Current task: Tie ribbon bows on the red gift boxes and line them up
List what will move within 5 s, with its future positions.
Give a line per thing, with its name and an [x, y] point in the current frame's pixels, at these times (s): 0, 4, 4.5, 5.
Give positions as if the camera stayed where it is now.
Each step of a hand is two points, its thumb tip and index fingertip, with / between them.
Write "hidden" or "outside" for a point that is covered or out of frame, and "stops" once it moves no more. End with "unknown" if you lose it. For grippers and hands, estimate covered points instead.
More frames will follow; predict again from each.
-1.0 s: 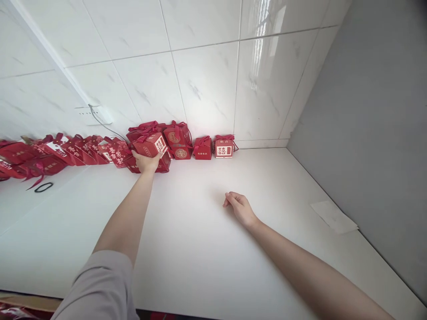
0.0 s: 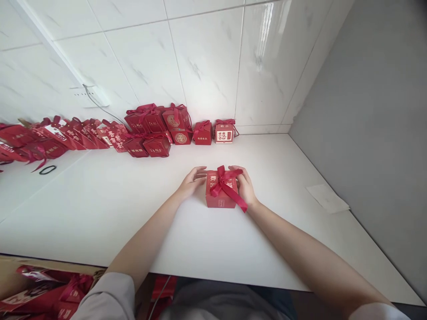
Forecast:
red gift box with ribbon bow and white label: [222, 188] [220, 197] stops

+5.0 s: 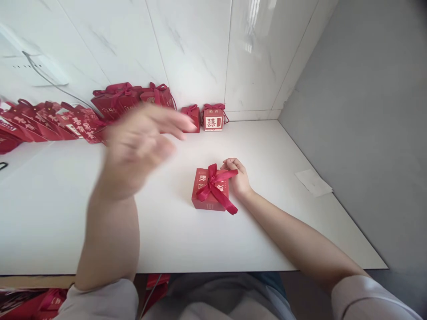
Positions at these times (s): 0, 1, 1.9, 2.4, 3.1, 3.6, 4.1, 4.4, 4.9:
red gift box with ribbon bow and white label: [211, 189] [214, 185] [210, 184] [208, 190] [212, 196] [217, 205] [221, 209] stops
left hand: [201, 168]/[203, 139] [202, 180]/[197, 181] [198, 169]/[206, 176] [207, 182]/[192, 184] [212, 195]/[199, 187] [217, 203]/[215, 198] [221, 208]/[219, 203] [220, 204]/[218, 198] [196, 197]/[207, 181]
right hand: [227, 160]/[227, 165] [238, 175]/[242, 183] [213, 213]/[212, 220] [214, 234]/[203, 232] [230, 184]/[231, 192] [231, 195]/[240, 201] [230, 191]/[238, 192] [236, 188]/[232, 184] [242, 201]/[227, 183]

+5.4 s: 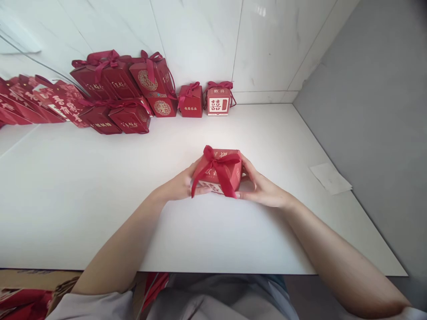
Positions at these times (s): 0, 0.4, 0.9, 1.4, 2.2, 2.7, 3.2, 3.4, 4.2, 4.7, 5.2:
red gift box with ribbon bow and white label: [218, 172] [220, 170] [225, 180] [216, 157] [211, 153] [212, 153] [218, 153] [220, 153] [218, 152] [215, 150] [213, 155]
left hand: [213, 194]/[216, 168] [200, 174]/[205, 164] [203, 175]/[210, 156] [209, 184]/[207, 152] [198, 158]/[202, 159] [197, 158]/[201, 160] [199, 157]/[202, 161] [201, 158]/[196, 161] [204, 164]/[202, 160] [201, 160]/[198, 153] [210, 168]/[200, 151]
right hand: [234, 192]/[231, 153] [244, 160]/[241, 166] [256, 155]/[262, 185] [240, 168]/[235, 163] [229, 183]/[227, 152] [230, 184]/[227, 153] [233, 174]/[232, 150] [233, 176]/[235, 148] [230, 183]/[237, 148] [228, 189]/[229, 155] [219, 209]/[204, 184]

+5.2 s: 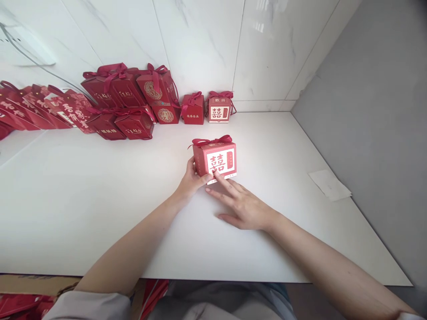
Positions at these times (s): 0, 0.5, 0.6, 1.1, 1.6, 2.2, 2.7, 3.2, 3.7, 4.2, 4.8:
red gift box with ribbon bow and white label: [216, 161] [205, 154] [208, 157] [215, 164] [203, 154] [206, 152] [225, 167] [223, 170] [219, 174] [219, 176] [223, 176]
left hand: [212, 174]/[203, 157] [191, 158]/[206, 161] [194, 160]/[207, 160] [193, 160]/[221, 173] [177, 153]/[213, 167] [196, 167]/[212, 162] [217, 195]/[213, 160] [216, 194]/[218, 164] [208, 175]/[200, 161] [211, 177]/[202, 172] [211, 178]/[209, 179]
right hand: [221, 214]/[207, 189] [228, 199]/[224, 171] [228, 200]/[229, 165] [230, 193]/[237, 158] [234, 191]/[236, 162] [234, 189]/[237, 160] [231, 187]/[234, 161] [232, 185]/[234, 162] [238, 185]/[235, 176] [232, 193]/[227, 176] [234, 185]/[230, 187]

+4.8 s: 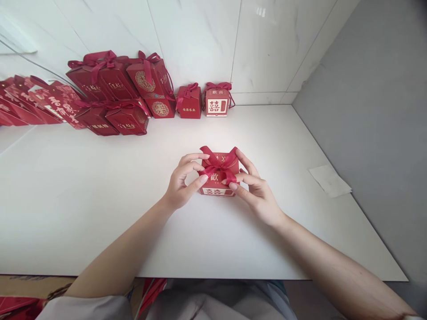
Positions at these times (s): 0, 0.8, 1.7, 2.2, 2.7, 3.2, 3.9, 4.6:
red gift box with ribbon bow and white label: [219, 174] [222, 186] [218, 188] [219, 188] [219, 192] [212, 189] [208, 187] [210, 191]
left hand: [206, 176]/[205, 178] [216, 183]/[209, 174] [212, 186]/[214, 185] [213, 185]/[212, 180] [202, 176]/[203, 173] [192, 175]/[184, 192] [188, 167]/[187, 176] [196, 179]/[198, 168]
right hand: [231, 184]/[226, 186] [237, 180]/[240, 193] [232, 189]/[239, 198] [238, 179]/[240, 191] [239, 180]/[239, 177] [242, 186]/[235, 188] [241, 182]/[234, 178] [231, 202]/[234, 213]

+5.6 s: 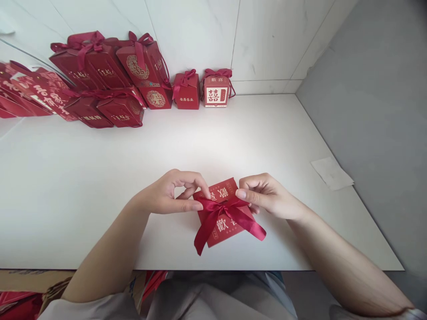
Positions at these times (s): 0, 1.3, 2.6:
red gift box with ribbon bow and white label: [223, 212] [218, 201] [212, 198]
left hand: [202, 207]/[207, 200] [203, 194]/[199, 195] [205, 175]/[192, 187]
right hand: [236, 195]/[255, 207] [241, 193]/[252, 219] [243, 224]/[262, 226]

